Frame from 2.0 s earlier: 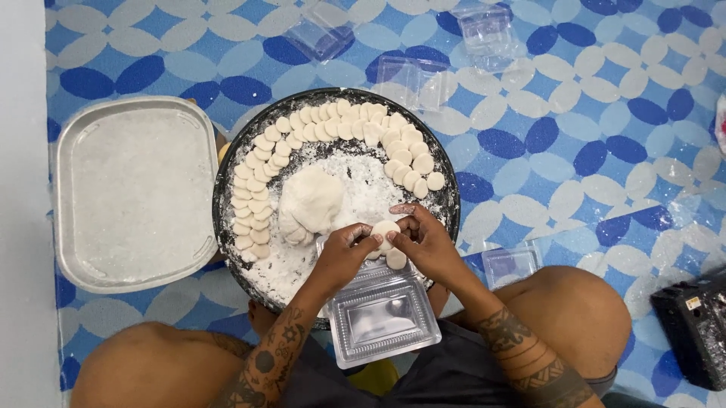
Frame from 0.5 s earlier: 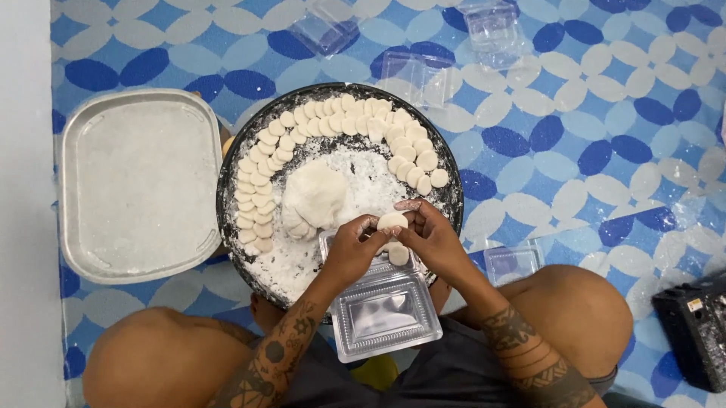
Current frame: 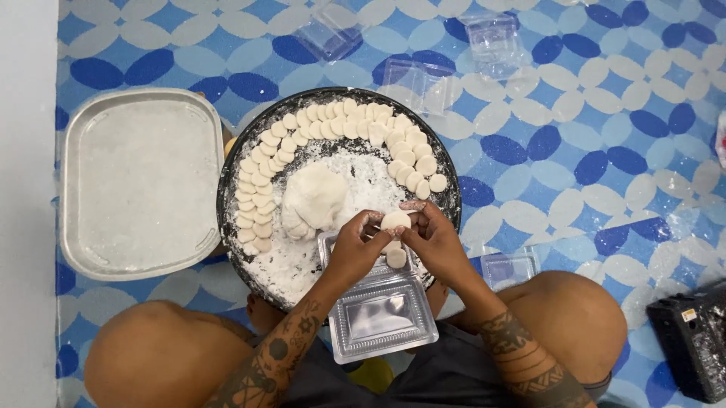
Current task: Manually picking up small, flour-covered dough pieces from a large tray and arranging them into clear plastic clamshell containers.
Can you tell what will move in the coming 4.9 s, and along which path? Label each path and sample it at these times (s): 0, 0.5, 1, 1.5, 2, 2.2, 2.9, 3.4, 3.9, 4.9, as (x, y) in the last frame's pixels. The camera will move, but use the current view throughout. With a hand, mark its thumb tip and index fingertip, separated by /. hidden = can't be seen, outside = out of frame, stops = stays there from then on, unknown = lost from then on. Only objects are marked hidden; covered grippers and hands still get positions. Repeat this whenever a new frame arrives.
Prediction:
white dough disc: (396, 223) (393, 229) (386, 240) (385, 258) stops
white dough disc: (438, 182) (438, 182) (438, 182) (438, 182) (438, 182) (438, 182) (438, 182) (435, 183) (425, 198) (409, 196)
left hand: (393, 230)/(392, 220) (384, 233)/(384, 222) (377, 240)/(378, 234) (379, 264)/(376, 258) (376, 267)/(378, 258) (377, 268)/(377, 261) (378, 268)/(378, 260) (372, 262)/(373, 251) (363, 268)/(361, 256) (378, 247)/(369, 223)
right hand: (396, 230)/(398, 205) (396, 239)/(398, 213) (395, 247)/(397, 230) (397, 263)/(395, 253) (395, 263)/(393, 255) (394, 265)/(393, 255) (423, 205)/(430, 184) (424, 198)/(426, 184) (429, 208)/(429, 198) (411, 199)/(416, 196)

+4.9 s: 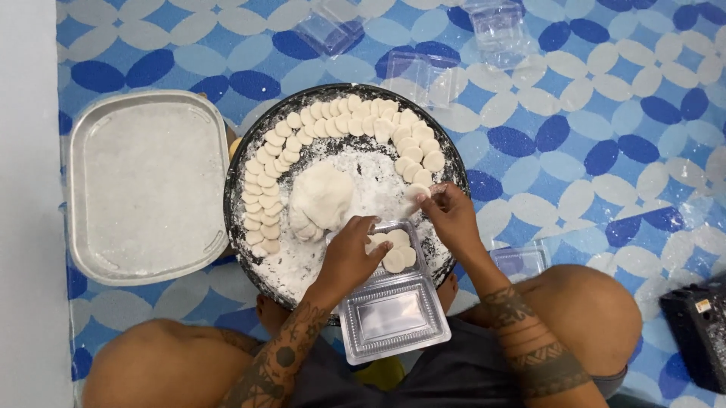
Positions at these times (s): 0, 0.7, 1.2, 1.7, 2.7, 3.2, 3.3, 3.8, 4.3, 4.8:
white dough disc: (417, 195) (436, 182) (405, 203) (401, 201) (371, 226) (372, 228) (372, 228) (373, 230) (375, 238) (380, 235)
left hand: (388, 247)/(378, 223) (388, 214)/(387, 214) (375, 207)/(374, 201) (369, 205)/(381, 204) (361, 214)/(364, 232) (365, 219)/(363, 227) (365, 221)/(363, 228) (365, 222)/(364, 230) (365, 229)/(364, 231) (364, 234)/(366, 233)
right hand: (420, 198)/(425, 195) (439, 188)/(438, 184) (411, 208)/(410, 197) (407, 206)/(407, 192) (379, 234)/(374, 204) (378, 235)/(374, 211) (379, 236)/(374, 213) (381, 239)/(374, 220) (382, 242)/(374, 223) (390, 238)/(381, 216)

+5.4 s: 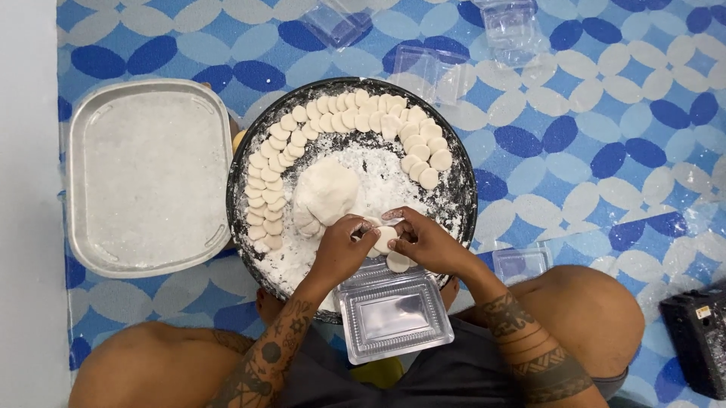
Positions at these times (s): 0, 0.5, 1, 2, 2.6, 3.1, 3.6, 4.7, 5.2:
white dough disc: (386, 238) (386, 236) (389, 238) (384, 266) stops
white dough disc: hidden hidden hidden (367, 247) (366, 247) (369, 240) (376, 250) (375, 238) (380, 236)
left hand: (376, 234)/(377, 236) (376, 239)/(375, 242) (378, 242)/(373, 245) (355, 258)/(357, 241) (357, 259)/(355, 241) (369, 252)/(366, 235) (370, 252)/(368, 247) (377, 250)/(373, 251) (374, 242)/(369, 242)
right hand: (393, 245)/(383, 219) (392, 240)/(379, 215) (391, 246)/(383, 220) (389, 268)/(385, 258) (386, 267)/(387, 259) (384, 256)/(381, 236) (383, 252)/(379, 242) (379, 242)/(378, 238) (381, 241)/(381, 242)

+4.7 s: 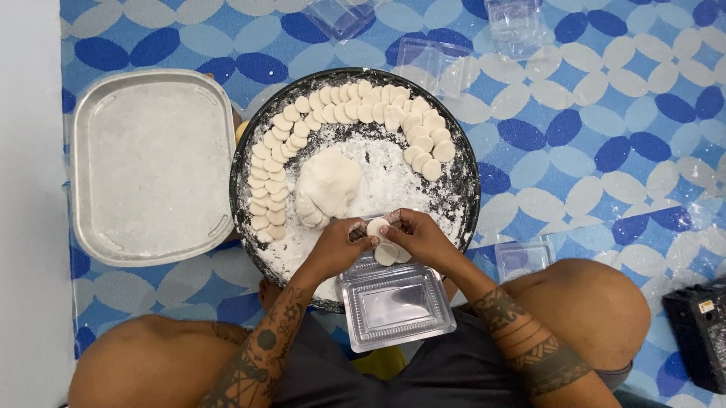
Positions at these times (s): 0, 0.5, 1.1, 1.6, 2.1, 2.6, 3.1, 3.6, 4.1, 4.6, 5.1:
white dough disc: (378, 228) (382, 226) (382, 224) (380, 228) (379, 233) (380, 232) (367, 259) stops
left hand: (379, 240)/(375, 241) (376, 232)/(372, 233) (374, 230)/(373, 237) (370, 226)/(371, 235) (372, 229)/(373, 232) (374, 231)/(372, 235) (362, 259)/(357, 252) (358, 261)/(359, 244) (358, 257)/(362, 243) (356, 259)/(359, 245) (360, 259)/(365, 248)
right hand: (381, 233)/(380, 228) (383, 231)/(383, 232) (385, 226)/(382, 228) (382, 230)/(377, 228) (380, 229)/(371, 217) (386, 231)/(384, 219) (376, 263)/(374, 251) (378, 262)/(374, 250) (389, 259)/(387, 246) (384, 253)/(382, 244) (399, 239)/(394, 224)

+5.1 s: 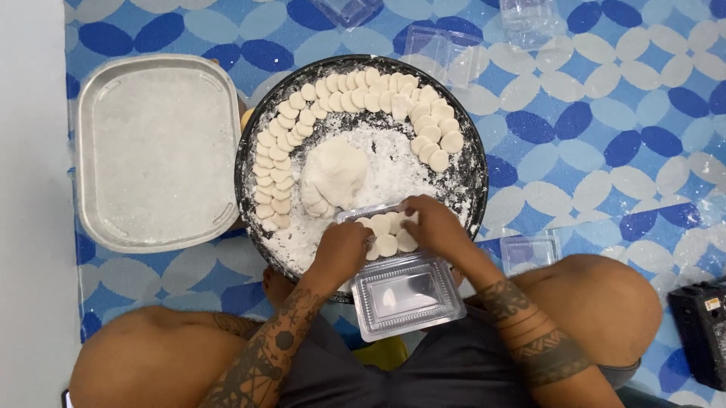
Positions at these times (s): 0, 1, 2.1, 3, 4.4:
left hand: (365, 249)/(370, 238) (355, 232)/(353, 225) (345, 226)/(345, 212) (339, 222)/(335, 217) (360, 208)/(366, 207)
right hand: (404, 229)/(400, 215) (425, 225)/(421, 220) (427, 218)/(427, 198) (428, 204)/(427, 202) (437, 195)/(433, 198)

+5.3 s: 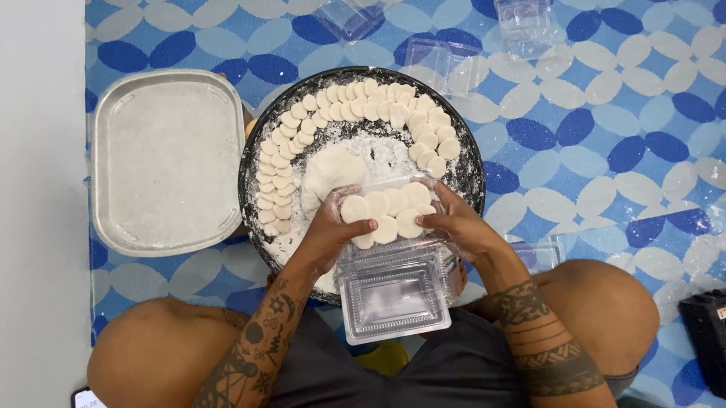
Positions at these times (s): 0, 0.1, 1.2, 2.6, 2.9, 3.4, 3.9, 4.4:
clear plastic clamshell container: (389, 248) (389, 247) (392, 239) (391, 240) (392, 240) (398, 230) (383, 240) (386, 240)
white dough disc: (410, 223) (410, 223) (410, 223) (410, 223) (410, 223) (410, 223) (410, 223) (408, 205)
left hand: (376, 223)/(358, 191) (377, 223)/(359, 188) (387, 225)/(355, 187) (362, 220)/(351, 182) (369, 217)/(355, 181) (379, 222)/(370, 188) (314, 170)/(380, 166) (321, 176)/(381, 168)
right hand: (417, 220)/(416, 182) (420, 217)/(419, 180) (418, 205)/(416, 184) (421, 215)/(416, 189) (416, 216)/(415, 190) (428, 196)/(438, 171) (427, 187)/(429, 168) (397, 214)/(403, 195)

